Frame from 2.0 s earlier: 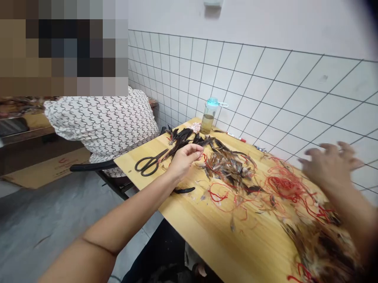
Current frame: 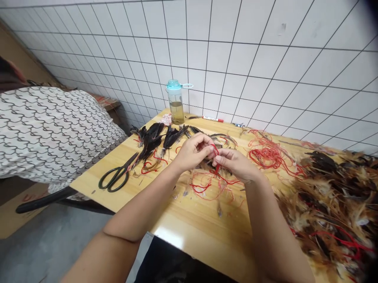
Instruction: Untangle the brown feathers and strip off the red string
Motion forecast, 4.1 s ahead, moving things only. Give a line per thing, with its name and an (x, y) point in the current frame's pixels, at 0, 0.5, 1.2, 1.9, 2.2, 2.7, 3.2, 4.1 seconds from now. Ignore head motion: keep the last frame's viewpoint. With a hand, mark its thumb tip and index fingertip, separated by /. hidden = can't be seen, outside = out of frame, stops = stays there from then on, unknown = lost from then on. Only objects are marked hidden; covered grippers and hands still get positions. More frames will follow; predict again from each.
black scissors: (121, 171) (121, 171) (111, 167) (208, 187) (201, 176) (185, 161) (202, 162) (187, 168)
length of red string: (216, 156) (213, 161) (215, 158) (217, 158) (217, 157) (229, 154) (217, 163) (214, 174)
left hand: (213, 147)/(212, 147) (159, 152)/(159, 152) (126, 168)/(122, 162) (215, 188)/(222, 182) (209, 174)/(214, 171) (200, 165)/(196, 153) (217, 171)/(209, 159) (200, 173)/(197, 160)
right hand: (214, 157)/(211, 159) (216, 154)/(217, 164) (222, 155)/(222, 165) (224, 157)/(224, 165) (227, 157)/(226, 165) (235, 153)/(234, 161) (226, 161)/(227, 166) (221, 167)/(219, 172)

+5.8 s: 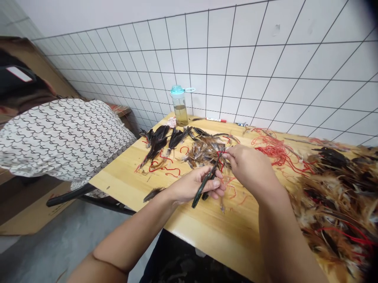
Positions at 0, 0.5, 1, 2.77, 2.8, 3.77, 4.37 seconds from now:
black scissors: (207, 180) (204, 186) (202, 177) (155, 143) (157, 143) hidden (211, 178)
length of red string: (221, 156) (223, 154) (215, 150) (226, 151) (225, 152) (230, 154) (229, 154)
left hand: (222, 183)/(221, 178) (211, 191)/(219, 189) (207, 170)/(216, 172) (163, 144)/(159, 136) (166, 145)/(162, 136) unknown
right hand: (229, 154)/(228, 161) (220, 166)/(207, 153) (216, 154)/(224, 163) (226, 149)/(222, 157) (225, 150)/(221, 159) (235, 150)/(233, 157) (233, 155)/(236, 163)

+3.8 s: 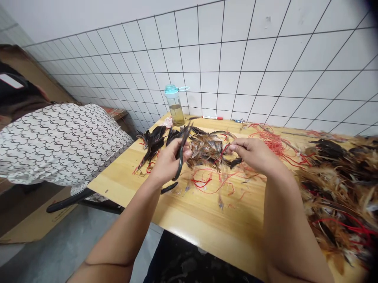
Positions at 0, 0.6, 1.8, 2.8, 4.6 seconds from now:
black scissors: hidden (207, 175) (201, 173) (175, 158) (177, 146)
length of red string: (225, 151) (224, 150) (213, 150) (200, 162) (221, 152)
right hand: (230, 147)/(228, 153) (228, 151)/(232, 159) (216, 155)/(221, 163) (203, 161)/(208, 171) (225, 146)/(225, 153)

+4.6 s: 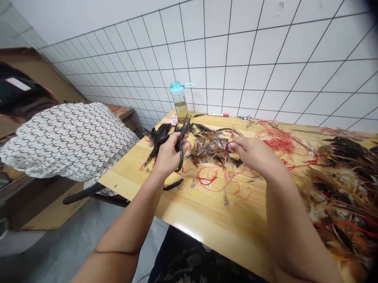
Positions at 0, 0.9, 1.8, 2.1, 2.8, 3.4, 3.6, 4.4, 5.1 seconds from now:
black scissors: (181, 143) (205, 173) (204, 175) (206, 176) (187, 155) (164, 149) (196, 156) (175, 148) (207, 174)
length of red string: (227, 149) (217, 148) (219, 147) (215, 153) (207, 159) (213, 158) (206, 161) (223, 150) (220, 156)
left hand: (192, 146)/(188, 138) (220, 176)/(223, 172) (212, 170)/(224, 172) (216, 169)/(226, 173) (207, 158)/(201, 148) (174, 153)/(173, 143) (204, 166)/(203, 152) (185, 149)/(181, 142) (220, 178)/(225, 175)
right hand: (232, 144)/(231, 151) (226, 151)/(226, 156) (220, 152)/(225, 161) (219, 161)/(223, 168) (208, 161)/(208, 169) (212, 158)/(216, 166) (210, 160)/(207, 163) (224, 145)/(226, 155) (225, 151)/(227, 161)

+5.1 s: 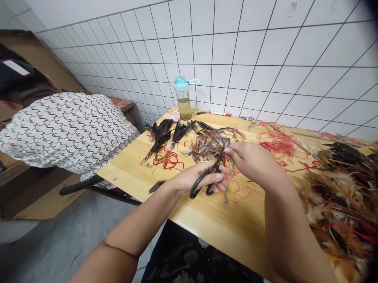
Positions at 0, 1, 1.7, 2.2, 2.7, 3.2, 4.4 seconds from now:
black scissors: (210, 171) (203, 170) (178, 144) (196, 151) (156, 141) (184, 153) (203, 149)
length of red string: (224, 155) (219, 145) (225, 147) (209, 150) (235, 137) (211, 153) (213, 153)
left hand: (224, 176)/(228, 174) (213, 170)/(224, 172) (191, 143)/(192, 137) (216, 153)/(208, 143) (173, 146)/(168, 138) (199, 155)/(198, 141) (218, 156)/(214, 143)
right hand: (229, 149)/(230, 160) (219, 150)/(226, 162) (226, 151)/(232, 161) (213, 155)/(216, 163) (235, 140)/(234, 150) (216, 151)/(217, 160) (216, 155)/(216, 159)

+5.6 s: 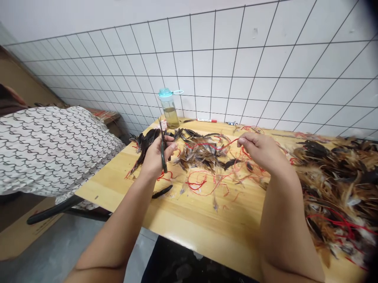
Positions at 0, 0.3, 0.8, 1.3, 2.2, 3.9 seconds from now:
black scissors: (163, 148) (187, 173) (216, 181) (199, 170) (196, 175) (252, 146)
length of red string: (224, 147) (246, 152) (229, 149) (219, 151) (215, 148) outside
left hand: (176, 145)/(171, 139) (202, 174)/(206, 168) (227, 181)/(233, 179) (211, 169)/(218, 166) (202, 173)/(212, 173) (251, 151)/(251, 144)
right hand: (241, 140)/(240, 149) (248, 137)/(246, 147) (242, 144)/(240, 153) (231, 148)/(228, 155) (222, 152)/(212, 163) outside

